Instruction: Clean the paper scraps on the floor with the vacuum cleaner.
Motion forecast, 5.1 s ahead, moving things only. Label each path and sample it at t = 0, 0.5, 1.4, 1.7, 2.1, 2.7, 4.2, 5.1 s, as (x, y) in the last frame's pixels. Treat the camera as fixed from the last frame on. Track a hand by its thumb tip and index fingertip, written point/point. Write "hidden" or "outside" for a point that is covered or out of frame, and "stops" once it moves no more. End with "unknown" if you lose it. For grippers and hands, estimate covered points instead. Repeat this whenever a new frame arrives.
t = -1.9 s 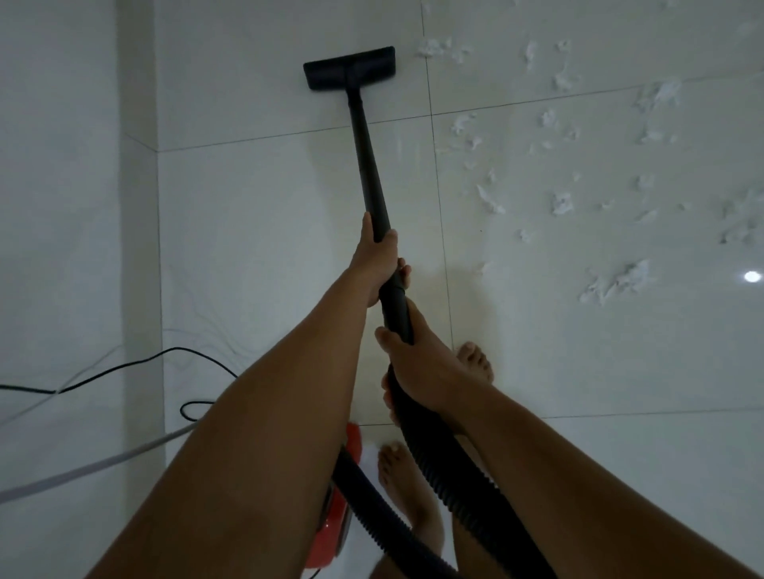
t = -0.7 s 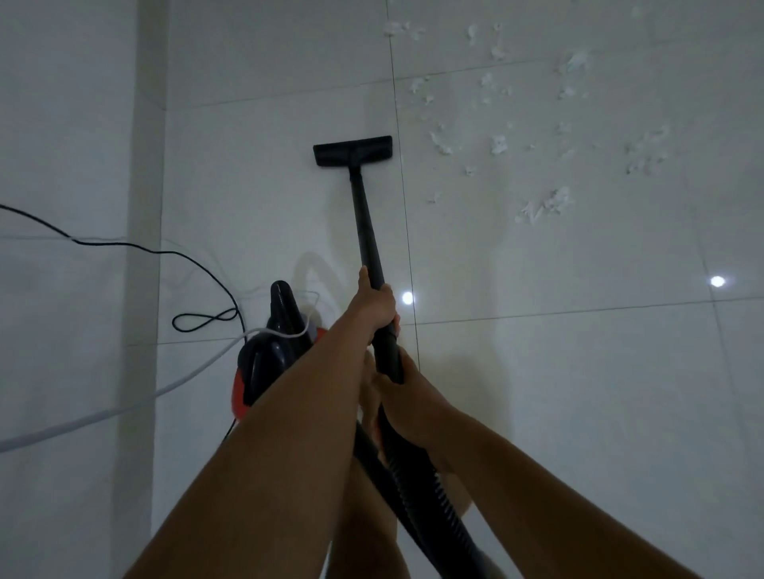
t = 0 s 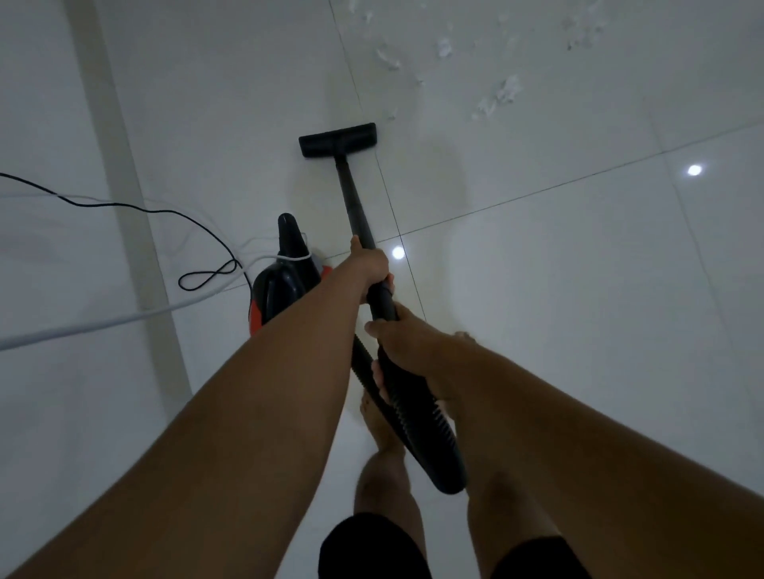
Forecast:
black vacuum cleaner wand with floor nozzle: (362, 229) (380, 270) (424, 196) (435, 170) (443, 150) (443, 143) (454, 124) (419, 67)
left hand: (378, 258)/(352, 237) (399, 305)/(375, 275) (439, 237)/(414, 213) (449, 211)/(424, 191) (456, 193)/(430, 172) (459, 184)/(429, 169) (469, 162)/(438, 150) (436, 113)/(407, 101)
right hand: (371, 329)/(370, 311) (383, 390)/(384, 373) (435, 302)/(436, 285) (450, 271)/(447, 259) (460, 246)/(456, 235) (463, 238)/(461, 224) (490, 206)/(483, 188) (453, 141)/(451, 122)

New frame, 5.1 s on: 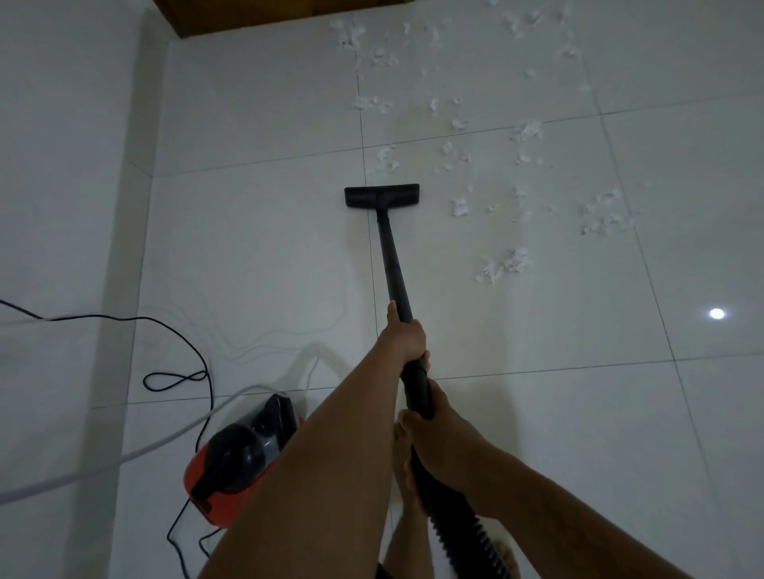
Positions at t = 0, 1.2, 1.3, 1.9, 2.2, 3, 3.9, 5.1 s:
black vacuum cleaner wand with floor nozzle: (398, 290) (392, 219) (392, 207) (394, 160) (399, 158) (372, 107) (368, 105) (348, 17)
left hand: (413, 326)/(389, 299) (407, 252)/(383, 236) (406, 241)/(383, 226) (407, 193)/(385, 181) (413, 193)/(390, 184) (384, 145)/(371, 138) (383, 142)/(366, 138) (363, 55)/(346, 53)
right hand: (407, 406)/(415, 368) (400, 304)/(411, 283) (402, 288)/(412, 269) (405, 228)/(410, 215) (414, 225)/(416, 212) (373, 162)/(382, 153) (370, 151)/(382, 150) (347, 52)/(356, 53)

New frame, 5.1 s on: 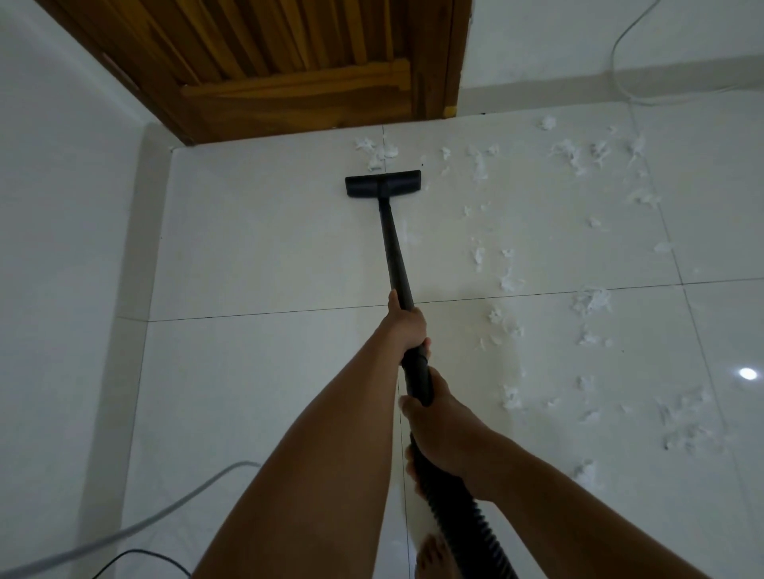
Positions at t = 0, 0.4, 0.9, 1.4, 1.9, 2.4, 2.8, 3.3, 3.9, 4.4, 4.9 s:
black vacuum cleaner wand with floor nozzle: (399, 281) (401, 302) (404, 277) (393, 236) (375, 194) (373, 174) (378, 189) (404, 226) (413, 193) (407, 156) (404, 123)
left hand: (414, 312)/(390, 289) (417, 335)/(392, 310) (419, 308)/(393, 286) (409, 272)/(388, 253) (391, 233)/(372, 216) (387, 212)/(368, 197) (393, 233)/(373, 212) (420, 269)/(396, 247) (424, 238)/(403, 217) (416, 201)/(400, 183) (419, 174)/(422, 173)
right hand: (405, 396)/(413, 362) (407, 429)/(416, 393) (415, 391)/(420, 361) (407, 330)/(415, 306) (378, 274)/(389, 257) (370, 251)/(377, 238) (380, 272)/(388, 258) (417, 330)/(417, 310) (416, 289)/(418, 268) (407, 234)/(407, 226) (401, 197)/(399, 206)

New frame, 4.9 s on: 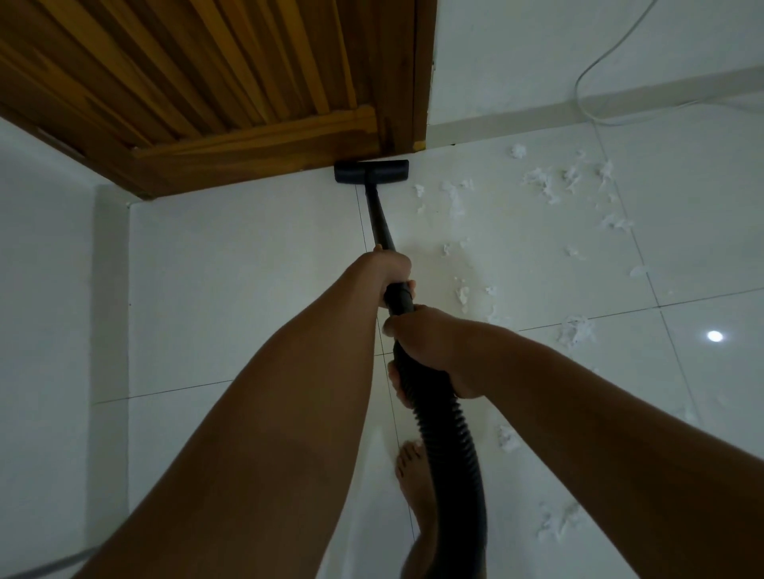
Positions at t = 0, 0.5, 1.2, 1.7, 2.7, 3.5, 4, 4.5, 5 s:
black vacuum cleaner wand with floor nozzle: (382, 235) (370, 227) (375, 237) (375, 254) (416, 396) outside outside outside outside
left hand: (402, 273)/(404, 268) (403, 268)/(401, 282) (402, 276)/(403, 275) (395, 289)/(393, 277) (428, 409)/(406, 381) outside outside outside outside
right hand: (389, 340)/(387, 338) (376, 334)/(379, 340) (380, 350)/(382, 343) (381, 367)/(388, 337) (440, 558)/(430, 497) outside outside outside outside

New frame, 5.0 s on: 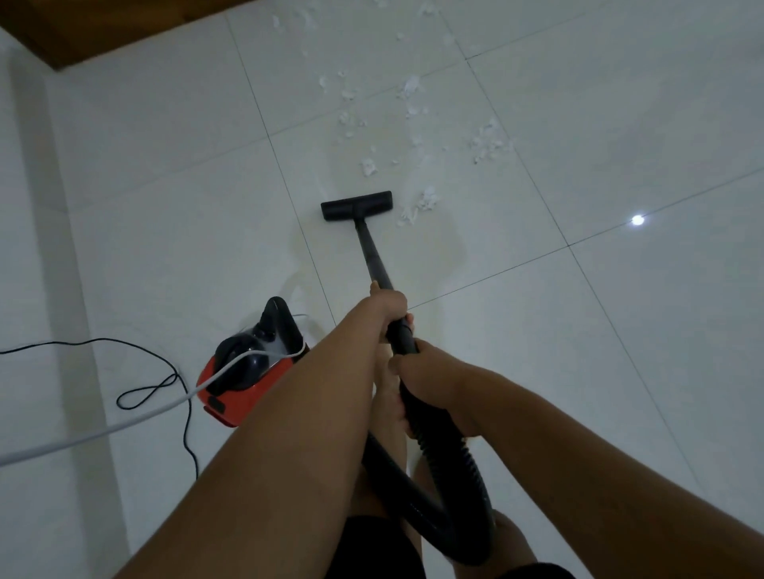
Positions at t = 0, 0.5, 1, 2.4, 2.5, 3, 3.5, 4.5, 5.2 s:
black vacuum cleaner wand with floor nozzle: (377, 270) (380, 235) (368, 183) (387, 180) (390, 184) (387, 178) (385, 179) (380, 185) (360, 129)
left hand: (397, 306)/(382, 287) (398, 270)/(379, 253) (387, 219)/(366, 207) (400, 207)/(380, 198) (402, 211)/(383, 203) (403, 209)/(385, 198) (402, 207)/(386, 199) (395, 214)/(377, 204) (378, 161)/(360, 153)
right hand: (395, 371)/(387, 358) (395, 324)/(390, 312) (381, 265)/(378, 257) (406, 246)/(411, 221) (410, 248)/(413, 229) (411, 240)/(410, 241) (405, 243)/(408, 238) (403, 252)/(403, 236) (382, 181)/(388, 166)

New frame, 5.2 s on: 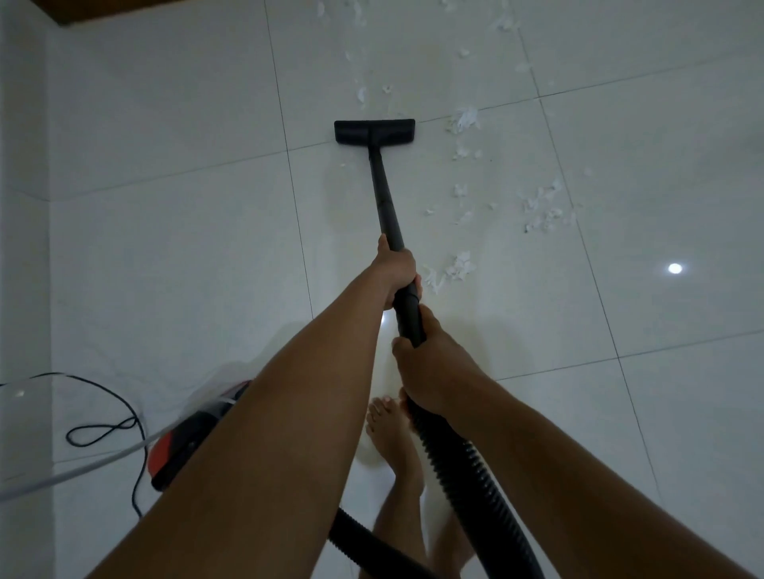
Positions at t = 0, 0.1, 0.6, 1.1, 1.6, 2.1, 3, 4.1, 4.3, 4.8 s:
black vacuum cleaner wand with floor nozzle: (389, 223) (391, 214) (411, 268) (400, 202) (398, 182) (400, 127) (381, 32) outside outside outside
left hand: (406, 260)/(385, 236) (406, 251)/(386, 228) (424, 302)/(405, 277) (414, 240)/(393, 220) (408, 217)/(387, 199) (414, 170)/(390, 155) (399, 87)/(379, 80) outside outside outside
right hand: (405, 331)/(418, 294) (404, 320)/(418, 286) (432, 396)/(441, 348) (415, 319)/(432, 284) (405, 284)/(423, 255) (416, 216)/(430, 192) (396, 81)/(413, 77) outside outside outside

